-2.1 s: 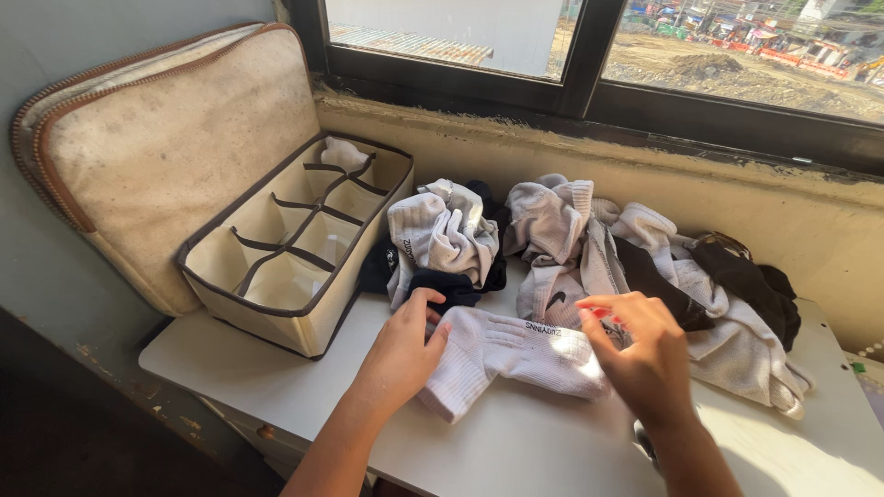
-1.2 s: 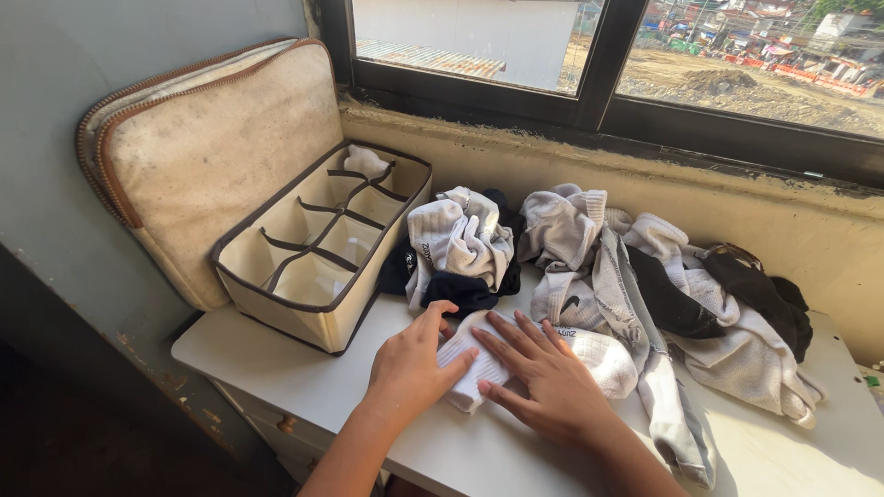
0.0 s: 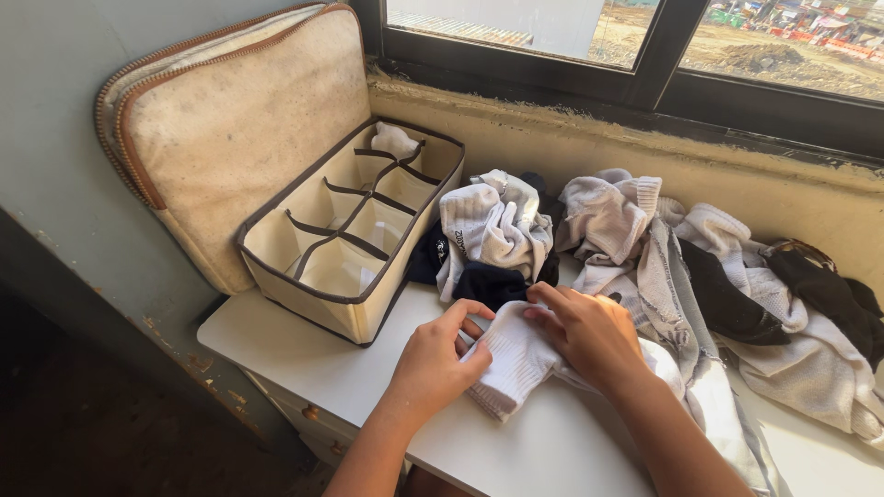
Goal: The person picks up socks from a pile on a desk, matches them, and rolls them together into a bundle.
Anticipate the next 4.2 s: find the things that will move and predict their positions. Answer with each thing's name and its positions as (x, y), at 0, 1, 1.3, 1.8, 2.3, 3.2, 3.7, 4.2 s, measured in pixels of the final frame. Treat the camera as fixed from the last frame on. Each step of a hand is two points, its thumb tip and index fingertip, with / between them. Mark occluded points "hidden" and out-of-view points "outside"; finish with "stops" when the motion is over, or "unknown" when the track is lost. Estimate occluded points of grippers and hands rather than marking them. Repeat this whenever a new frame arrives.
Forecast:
white ankle sock pair with black lettering: (525, 353) (615, 387) (601, 397) (614, 257) (574, 348) (564, 365) (569, 381) (563, 370)
loose pile of grey, white and black socks: (655, 269) (655, 269) (655, 269) (655, 269) (655, 269) (655, 269) (655, 269) (669, 246)
left hand: (487, 352)/(491, 322) (606, 385)/(608, 339) (571, 400)/(589, 360) (553, 284)/(576, 271) (551, 340)/(577, 294) (567, 292)/(548, 257) (574, 309)/(576, 281) (562, 306)/(572, 293)
right hand: (528, 316)/(531, 298) (654, 405)/(689, 412) (650, 427)/(669, 400) (637, 359)/(669, 332) (558, 457)/(554, 436) (581, 488)/(567, 448) (579, 445)/(570, 425) (628, 303)/(626, 284)

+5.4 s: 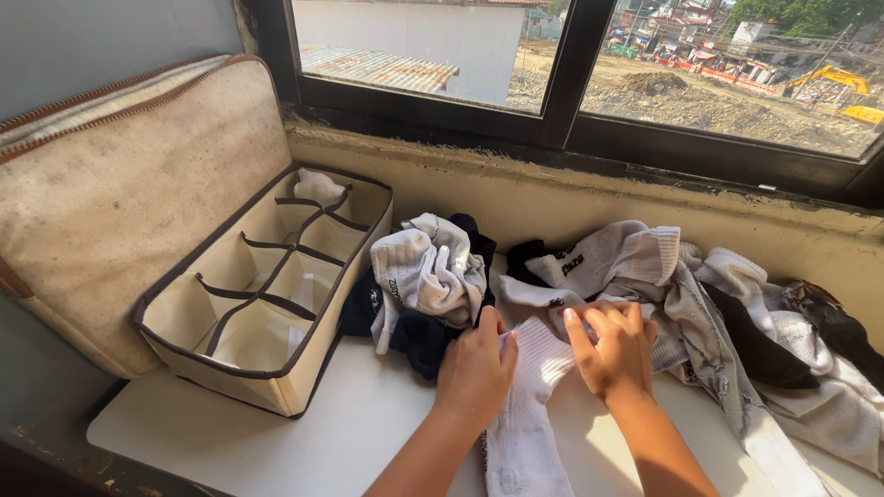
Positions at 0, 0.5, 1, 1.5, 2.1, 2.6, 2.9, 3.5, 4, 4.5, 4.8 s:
white ankle sock pair with black lettering: (522, 414) (524, 415) (521, 417) (527, 410) (525, 414) (516, 404) (522, 412) (527, 414) (527, 414) (528, 376) (533, 362)
left hand: (513, 335)/(498, 332) (529, 338)/(517, 327) (528, 339)/(516, 312) (519, 343)/(505, 320) (523, 341)/(505, 339) (507, 336)/(498, 323) (506, 334)/(495, 322) (507, 334)/(495, 322) (503, 334)/(492, 323) (571, 448)/(569, 425) (578, 438)/(576, 409)
right hand: (567, 316)/(566, 313) (550, 330)/(562, 318) (541, 335)/(553, 322) (546, 327)/(559, 308) (530, 388)/(541, 374) (531, 439)/(539, 417) outside outside outside (614, 495)/(618, 463) outside/(619, 496)

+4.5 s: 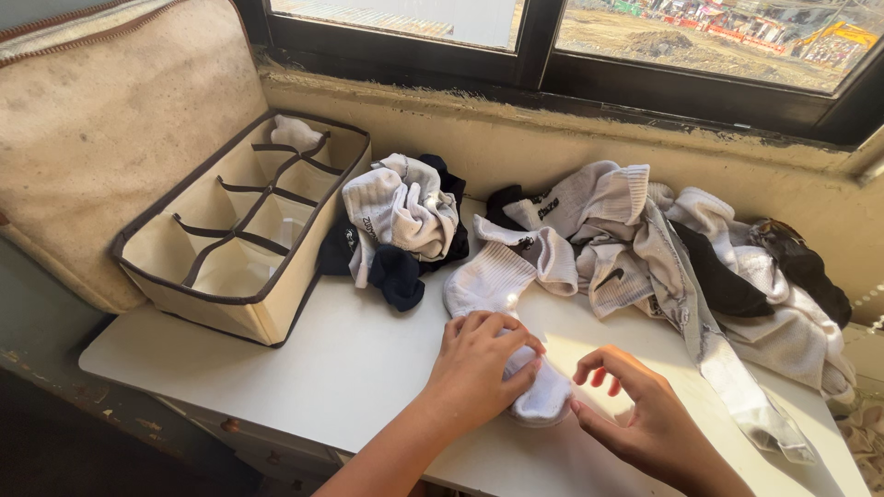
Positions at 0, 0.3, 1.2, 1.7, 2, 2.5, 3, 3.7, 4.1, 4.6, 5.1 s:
white ankle sock pair with black lettering: (497, 304) (503, 293) (518, 318) (498, 284) (498, 285) (499, 295) (499, 301) (494, 310) (493, 311) (493, 314) (490, 303)
left hand: (535, 367)/(535, 348) (544, 360)/(543, 335) (516, 339)/(510, 316) (509, 333)/(516, 332) (512, 347)/(518, 334) (518, 360)/(522, 344) (517, 399)/(508, 370) (525, 406)/(507, 390) (518, 384)/(496, 383) (512, 389)/(491, 392) (518, 377)/(500, 367)
right hand: (574, 408)/(580, 381) (571, 427)/(580, 410) (582, 394)/(580, 365) (526, 382)/(533, 365) (514, 384)/(515, 373) (522, 401)/(528, 344) (531, 393)/(530, 367) (539, 388)/(541, 378) (524, 371)/(529, 369) (520, 368)/(527, 365) (527, 370)/(531, 365)

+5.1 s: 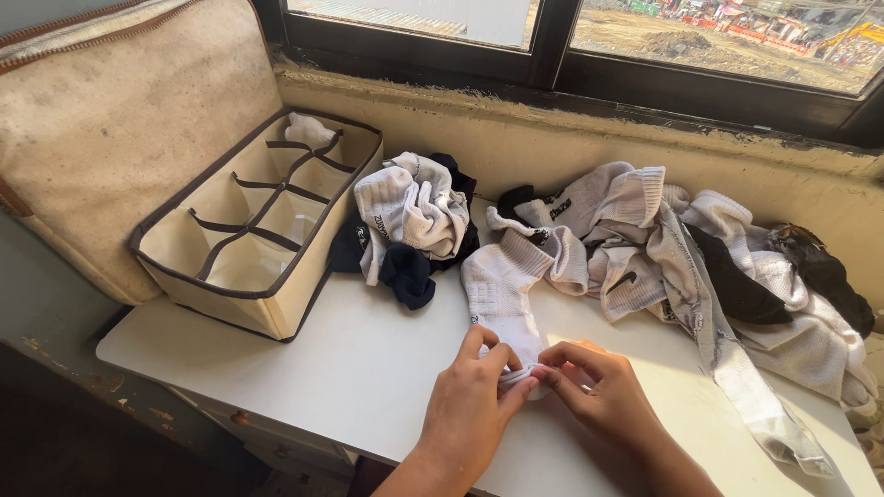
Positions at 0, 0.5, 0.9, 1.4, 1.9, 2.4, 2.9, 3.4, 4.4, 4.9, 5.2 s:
white ankle sock pair with black lettering: (503, 306) (500, 312) (498, 314) (497, 321) (497, 308) (504, 285) (492, 294) (499, 299) (505, 308) stops
left hand: (530, 382)/(512, 372) (523, 379)/(502, 374) (510, 371)/(500, 373) (497, 374)/(468, 366) (510, 397)/(504, 370) (479, 340)/(485, 317) (497, 357)/(485, 339) (493, 340)/(474, 339) (506, 373)/(484, 346) (511, 329)/(482, 327) (495, 325)/(468, 323)
right hand: (539, 375)/(543, 370) (543, 372)/(544, 366) (528, 369)/(534, 365) (524, 377)/(530, 369) (526, 369)/(525, 358) (515, 344)/(512, 321) (520, 353)/(514, 341) (509, 342)/(509, 329) (527, 363)/(523, 343) (519, 342)/(518, 331) (507, 374)/(516, 334)

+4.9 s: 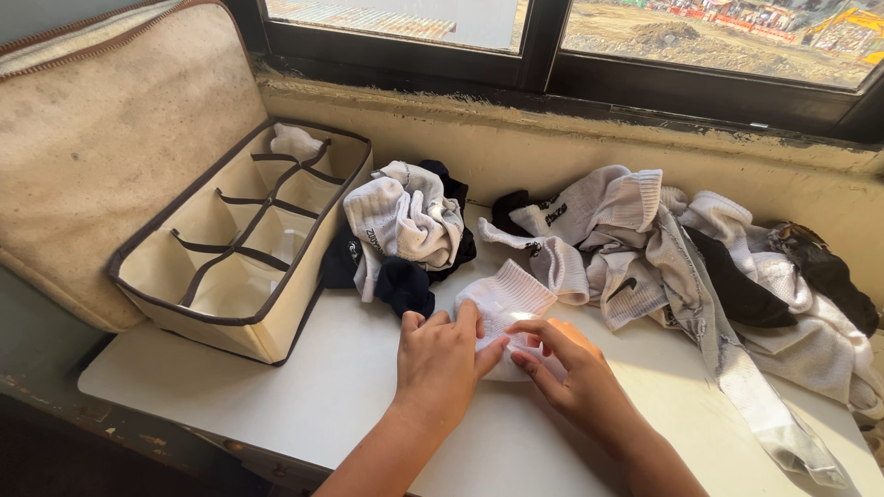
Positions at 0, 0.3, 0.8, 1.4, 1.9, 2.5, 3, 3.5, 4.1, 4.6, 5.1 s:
white ankle sock pair with black lettering: (500, 315) (502, 318) (505, 322) (506, 321) (509, 332) (500, 343) (495, 345) (508, 345) (502, 352) (522, 332) (559, 270)
left hand: (509, 343)/(479, 341) (492, 340)/(464, 338) (496, 353)/(480, 344) (493, 357)/(479, 336) (496, 330)/(470, 318) (485, 330)/(494, 325) (474, 398)/(486, 332) (498, 388)/(484, 347) (518, 338)/(456, 355) (531, 333)/(494, 334) (529, 280)/(531, 245)
right hand: (518, 357)/(516, 345) (507, 391)/(514, 349) (516, 379)/(510, 346) (504, 384)/(506, 328) (508, 379)/(509, 341) (498, 388)/(499, 341) (506, 378)/(494, 323) (533, 377)/(513, 337) (512, 379)/(532, 347) (525, 370)/(543, 334) (559, 292)/(574, 258)

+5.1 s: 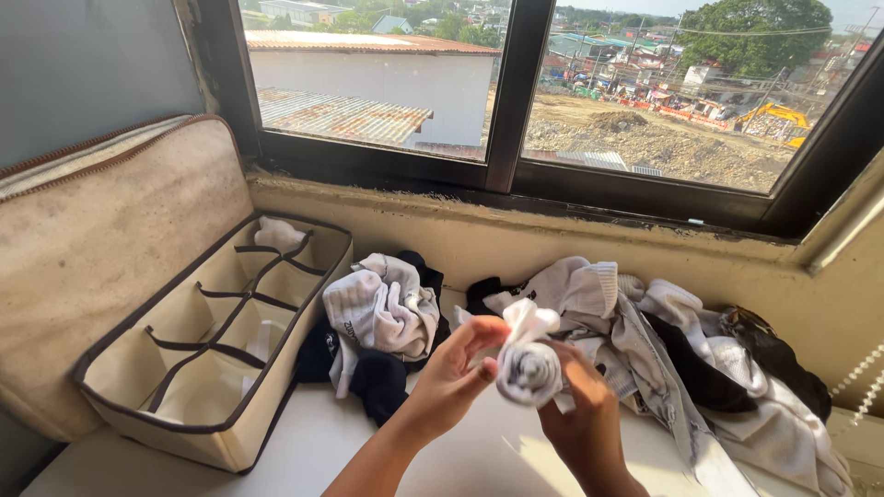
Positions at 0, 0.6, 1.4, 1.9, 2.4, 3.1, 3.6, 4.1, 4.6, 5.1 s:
white ankle sock pair with black lettering: (529, 362) (507, 418) (524, 406) (514, 399) (499, 379) (499, 363) (504, 356) (507, 357) (495, 362) (510, 342)
left hand: (502, 373)/(503, 338) (478, 387)/(498, 362) (496, 389)/(510, 372) (500, 383)/(512, 355) (482, 356)/(496, 344) (488, 352)/(506, 333) (493, 349)/(512, 335) (499, 359)/(513, 339) (482, 359)/(494, 319) (497, 355)/(482, 336)
right hand: (531, 382)/(543, 349) (523, 433)/(506, 389) (541, 420)/(538, 380) (532, 437)/(541, 367) (507, 403)/(513, 371) (508, 379)/(516, 339) (501, 352)/(525, 337) (501, 355)/(519, 323) (500, 369)/(495, 343) (529, 347)/(528, 325)

